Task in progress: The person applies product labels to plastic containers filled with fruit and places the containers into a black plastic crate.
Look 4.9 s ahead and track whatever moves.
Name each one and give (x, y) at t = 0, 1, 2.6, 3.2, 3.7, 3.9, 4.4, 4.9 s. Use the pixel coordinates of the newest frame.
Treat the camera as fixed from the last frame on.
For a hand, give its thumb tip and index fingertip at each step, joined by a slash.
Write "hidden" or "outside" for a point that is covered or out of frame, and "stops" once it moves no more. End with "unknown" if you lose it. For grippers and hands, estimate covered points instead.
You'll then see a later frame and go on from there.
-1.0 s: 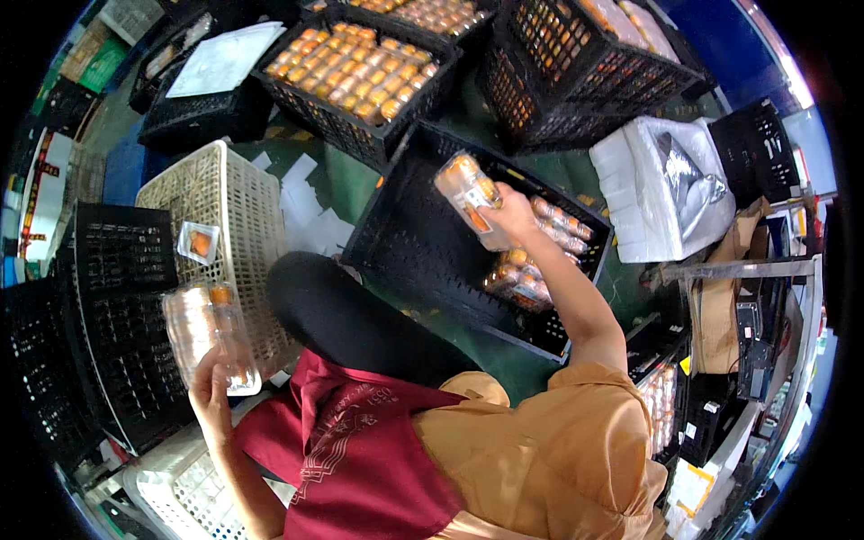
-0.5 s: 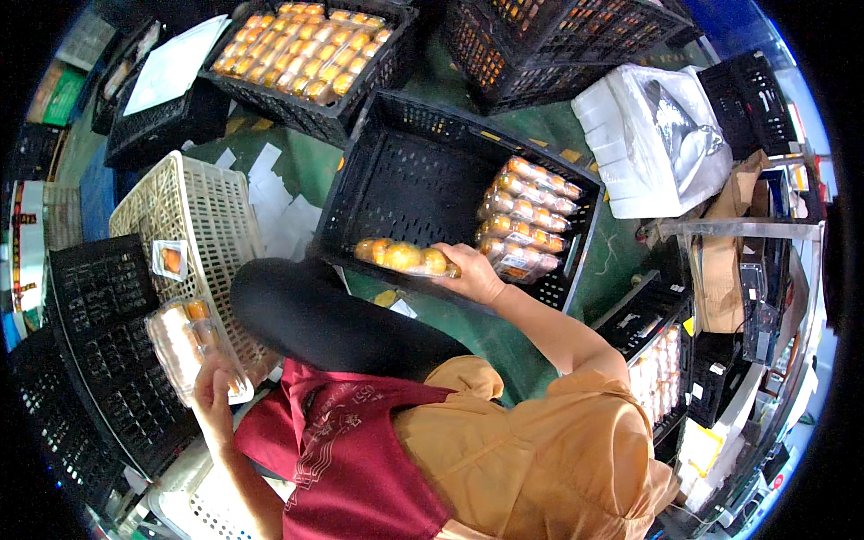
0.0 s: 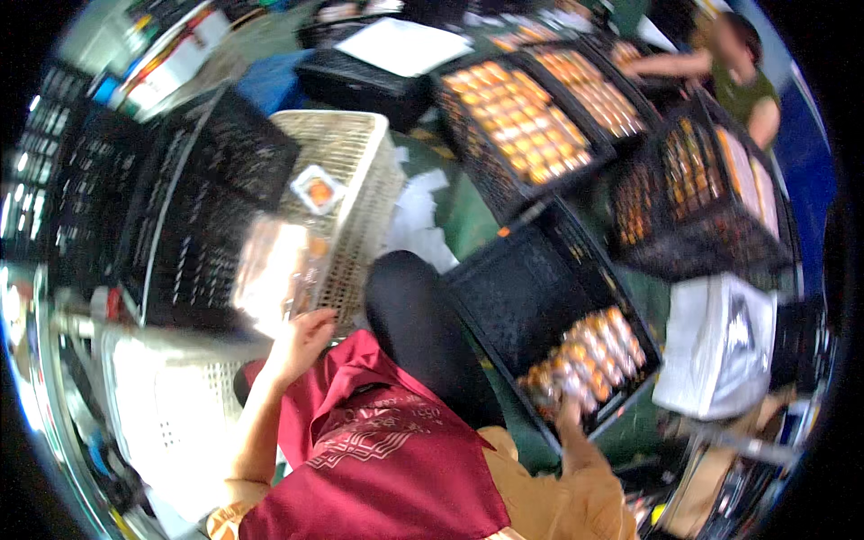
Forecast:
product label with orange fruit picture: (317, 190) (316, 192) (271, 275) (271, 332) (291, 318) (319, 324) (287, 315) (271, 263)
white label backing paper: hidden hidden hidden hidden (328, 324) (369, 248) hidden hidden
left hand: (330, 329)/(331, 314) (276, 336)/(268, 328) (291, 320)/(301, 317) (303, 341)/(311, 338) (309, 349)/(312, 349) (313, 351)/(314, 353) (296, 333)/(306, 313) (290, 335)/(292, 321)
right hand: (553, 393)/(557, 384) (328, 191)/(335, 190) (303, 272)/(311, 281) (304, 335)/(302, 331) (337, 302)/(337, 302) (387, 226)/(383, 227) (325, 288)/(321, 271) (285, 244)/(289, 245)

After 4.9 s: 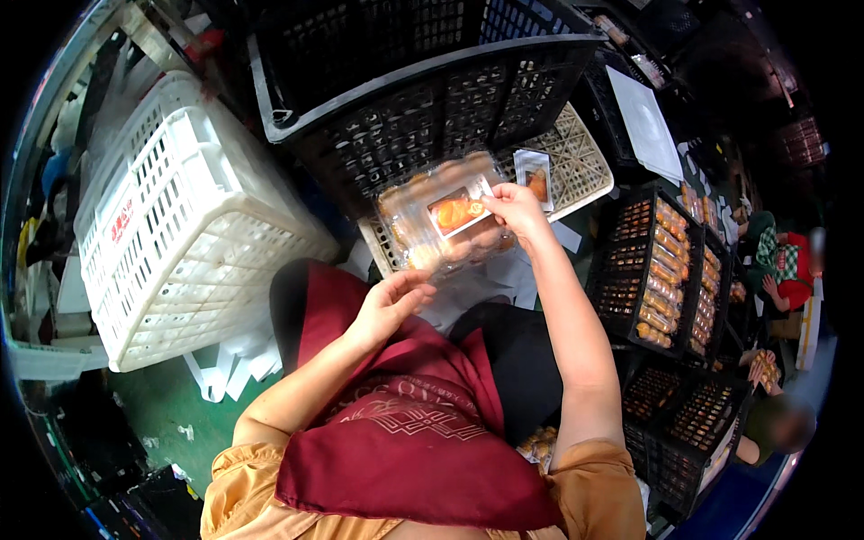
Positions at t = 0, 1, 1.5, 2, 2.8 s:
left hand: (421, 291)/(427, 275) (429, 284)/(434, 274) (439, 258)/(445, 220) (440, 265)/(444, 221) (447, 235)/(446, 196)
right hand: (481, 199)/(482, 202) (479, 198)/(479, 201) (475, 201)/(478, 202) (522, 197)/(532, 183) (521, 187)/(512, 195)

